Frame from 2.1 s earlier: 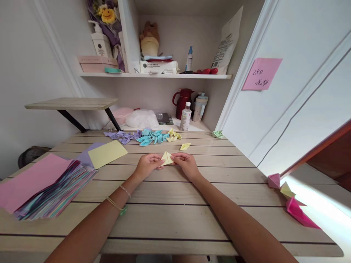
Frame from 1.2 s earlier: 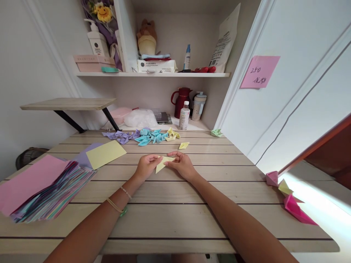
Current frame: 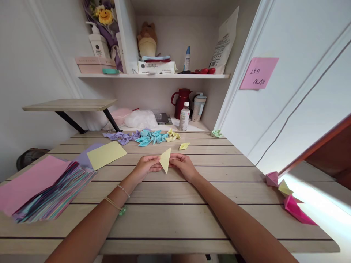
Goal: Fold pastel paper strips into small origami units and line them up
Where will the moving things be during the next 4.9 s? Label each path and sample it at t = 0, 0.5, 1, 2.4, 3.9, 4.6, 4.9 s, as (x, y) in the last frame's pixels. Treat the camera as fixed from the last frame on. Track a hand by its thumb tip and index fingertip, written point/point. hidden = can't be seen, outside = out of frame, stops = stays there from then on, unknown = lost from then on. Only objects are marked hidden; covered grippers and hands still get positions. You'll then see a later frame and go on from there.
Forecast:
yellow origami paper boat: (165, 159) (167, 164) (168, 168) (162, 164) (164, 158) stops
left hand: (161, 159)/(162, 160) (163, 162)/(165, 161) (166, 166)/(167, 164) (161, 159)/(161, 159) stops
right hand: (170, 161)/(168, 157) (170, 164)/(165, 160) (170, 166)/(166, 161) (165, 165)/(168, 166) (170, 161)/(169, 159) (172, 157)/(169, 156) (168, 163)/(165, 159)

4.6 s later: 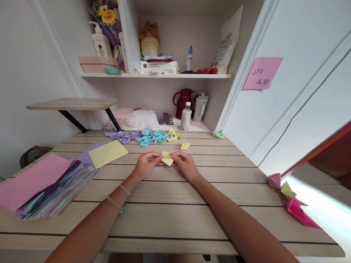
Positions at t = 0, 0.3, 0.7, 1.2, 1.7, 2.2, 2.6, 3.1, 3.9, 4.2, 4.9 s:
yellow origami paper boat: (167, 159) (166, 158) (170, 161) (169, 162) (168, 165) (170, 168) (167, 162) (168, 164) (163, 157) stops
left hand: (163, 158)/(163, 157) (162, 158)/(163, 158) (165, 161)/(166, 156) (166, 161)/(167, 156) (165, 161)/(169, 159) (168, 164)/(168, 163) (165, 160)/(164, 158) (166, 165)/(163, 161) (163, 158)/(162, 157) stops
right hand: (173, 156)/(170, 156) (169, 162)/(166, 159) (170, 160)/(170, 157) (170, 161)/(170, 157) (171, 159)/(169, 156) (170, 161)/(170, 161) (169, 162)/(169, 156) (169, 163)/(169, 158) (167, 164)/(167, 155) (171, 158)/(170, 159) (172, 161)/(169, 157)

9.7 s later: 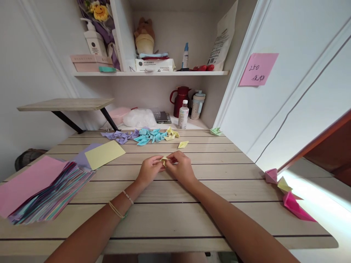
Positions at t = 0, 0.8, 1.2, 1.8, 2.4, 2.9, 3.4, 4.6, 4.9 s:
left hand: (165, 162)/(165, 157) (161, 160)/(163, 157) (165, 161)/(164, 156) (165, 162)/(165, 159) (163, 160)/(165, 158) (164, 162)/(167, 158) (163, 161)/(164, 157) (161, 162)/(160, 153) (162, 165)/(161, 153)

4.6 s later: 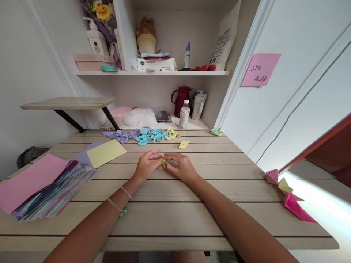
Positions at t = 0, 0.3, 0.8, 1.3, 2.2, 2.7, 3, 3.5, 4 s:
left hand: (162, 161)/(161, 152) (163, 164)/(162, 152) (161, 159)/(160, 149) (165, 162)/(164, 152) (165, 166)/(165, 156) (167, 166)/(166, 157) (167, 167)/(166, 157) (167, 165)/(167, 158) (163, 159)/(162, 154)
right hand: (167, 163)/(163, 159) (167, 163)/(165, 165) (169, 161)/(166, 164) (171, 157)/(171, 157) (168, 162)/(172, 161) (168, 161)/(168, 160) (167, 163)/(166, 161) (166, 163)/(165, 162) (166, 163)/(167, 153)

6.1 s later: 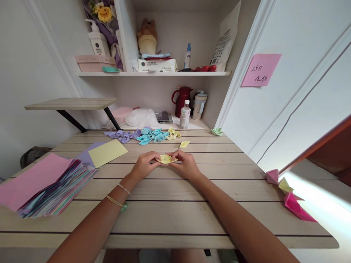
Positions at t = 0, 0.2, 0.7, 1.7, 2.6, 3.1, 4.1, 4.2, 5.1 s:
yellow origami paper boat: (166, 159) (166, 160) (169, 170) (171, 167) (165, 159) (164, 158) (162, 155) (163, 155) (180, 141)
left hand: (163, 164)/(162, 162) (162, 164)/(161, 164) (161, 170)/(164, 169) (168, 174)/(168, 163) (166, 164)/(162, 158) (166, 161)/(159, 155) (158, 153)/(161, 152) (157, 152)/(159, 150) (137, 152)/(136, 144)
right hand: (169, 165)/(173, 162) (169, 166)/(173, 163) (167, 166)/(166, 164) (168, 166)/(170, 164) (168, 162)/(169, 159) (168, 161)/(169, 159) (172, 159)/(171, 160) (172, 158)/(171, 159) (182, 150)/(180, 149)

